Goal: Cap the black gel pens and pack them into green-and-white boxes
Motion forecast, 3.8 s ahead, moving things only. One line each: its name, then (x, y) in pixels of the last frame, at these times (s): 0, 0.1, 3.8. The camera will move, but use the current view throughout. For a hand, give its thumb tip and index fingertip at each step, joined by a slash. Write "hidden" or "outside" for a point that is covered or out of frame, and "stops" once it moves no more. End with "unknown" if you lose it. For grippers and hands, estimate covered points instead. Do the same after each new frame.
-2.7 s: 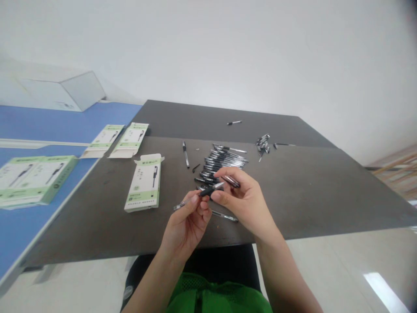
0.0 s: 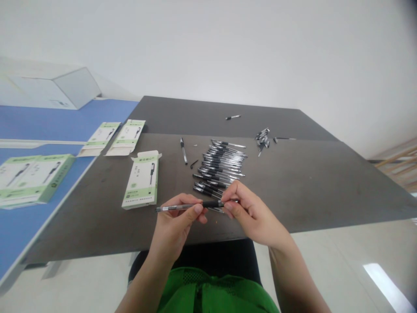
black gel pen: (194, 206) (196, 208) (259, 165)
left hand: (207, 208)/(200, 206) (213, 207)/(205, 207) (211, 194)/(208, 182)
right hand: (224, 203)/(225, 205) (225, 205)/(225, 208) (228, 189)/(230, 190)

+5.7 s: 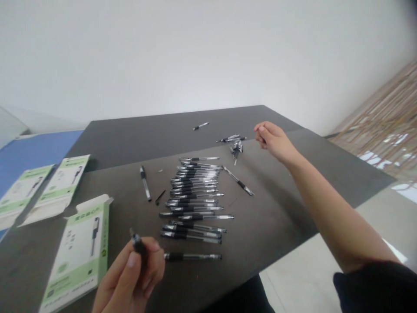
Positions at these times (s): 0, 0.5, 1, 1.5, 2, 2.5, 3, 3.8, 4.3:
black gel pen: (139, 246) (143, 247) (148, 247) (186, 260) (182, 281) (172, 290) (170, 279) (171, 284) (178, 279)
clear pen cap with black clip: hidden hidden hidden (232, 221) (227, 242) (223, 250) (209, 254) (209, 252) (213, 252)
small silver pen tip cone: hidden hidden (260, 140) (198, 242) (184, 280) (176, 292) (170, 282) (173, 280) (181, 275)

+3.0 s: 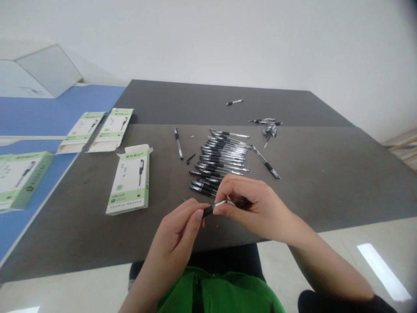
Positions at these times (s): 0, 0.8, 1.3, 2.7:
clear pen cap with black clip: (242, 203) (241, 202) (244, 204) (243, 179)
small silver pen tip cone: (220, 203) (220, 201) (224, 201) (229, 197)
left hand: (202, 210)/(213, 220) (206, 216)/(210, 218) (207, 216)/(219, 214) (210, 218)/(215, 216)
right hand: (214, 209)/(220, 211) (213, 206)/(217, 208) (216, 207)/(219, 210) (251, 164)/(236, 167)

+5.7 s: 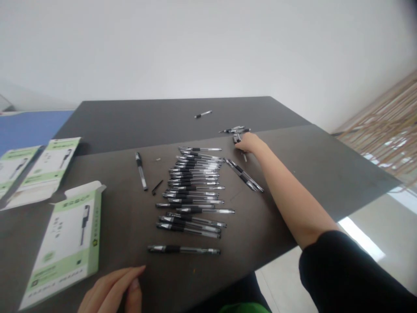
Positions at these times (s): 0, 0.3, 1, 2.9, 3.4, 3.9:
bunch of black ink refills: (242, 150) (248, 152) (211, 256) hidden hidden (113, 220)
clear pen barrel with black grip: (240, 129) (240, 129) (240, 129) (238, 127) (237, 126) (251, 145)
right hand: (235, 146)/(239, 143) (235, 149)/(239, 145) (226, 235)/(229, 256) (247, 130)/(241, 130) (243, 126)/(238, 126) (244, 145)/(238, 147)

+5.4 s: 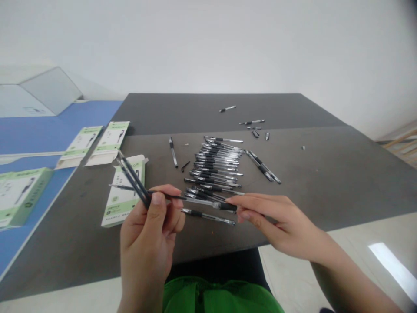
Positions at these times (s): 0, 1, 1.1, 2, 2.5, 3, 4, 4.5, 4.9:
bunch of black ink refills: (138, 187) (175, 180) (195, 195) hidden hidden hidden (153, 209) (158, 205) (157, 205)
clear pen barrel with black grip: (236, 208) (232, 201) (217, 193) hidden hidden hidden (171, 200) (176, 198) (175, 198)
clear pen barrel with black grip: (253, 122) (253, 122) (253, 122) (253, 121) (250, 121) (249, 136) (241, 214) stops
left hand: (167, 188)/(180, 192) (190, 191)/(201, 176) (204, 202)/(220, 199) unknown
right hand: (246, 215)/(223, 204) (230, 205)/(226, 203) (220, 203)/(225, 202) (258, 122)/(258, 120) (251, 123)/(252, 119) (254, 142)/(250, 145) (250, 215)/(243, 218) stops

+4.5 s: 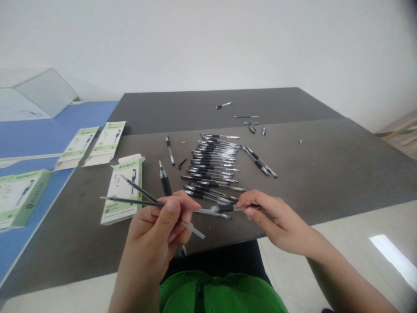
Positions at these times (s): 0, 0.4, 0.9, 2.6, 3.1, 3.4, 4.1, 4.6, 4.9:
bunch of black ink refills: (151, 200) (149, 200) (150, 199) hidden hidden hidden hidden (178, 204) (184, 198)
clear pen barrel with black grip: (169, 193) (167, 193) (169, 192) hidden hidden hidden (194, 190) (180, 188) (181, 183)
clear pen barrel with black grip: (235, 208) (236, 210) (234, 211) hidden hidden hidden (210, 190) (186, 188) (190, 188)
clear pen barrel with black grip: (224, 105) (224, 105) (224, 105) (224, 105) (225, 93) (250, 144) (220, 223) (243, 172) (247, 203)
right hand: (246, 210)/(239, 212) (245, 212)/(238, 215) (244, 212)/(238, 216) (233, 102)/(232, 98) (224, 99)/(223, 98) (232, 152)/(247, 152) (199, 215)/(187, 212) (220, 189)/(220, 187) (209, 211)/(202, 200)

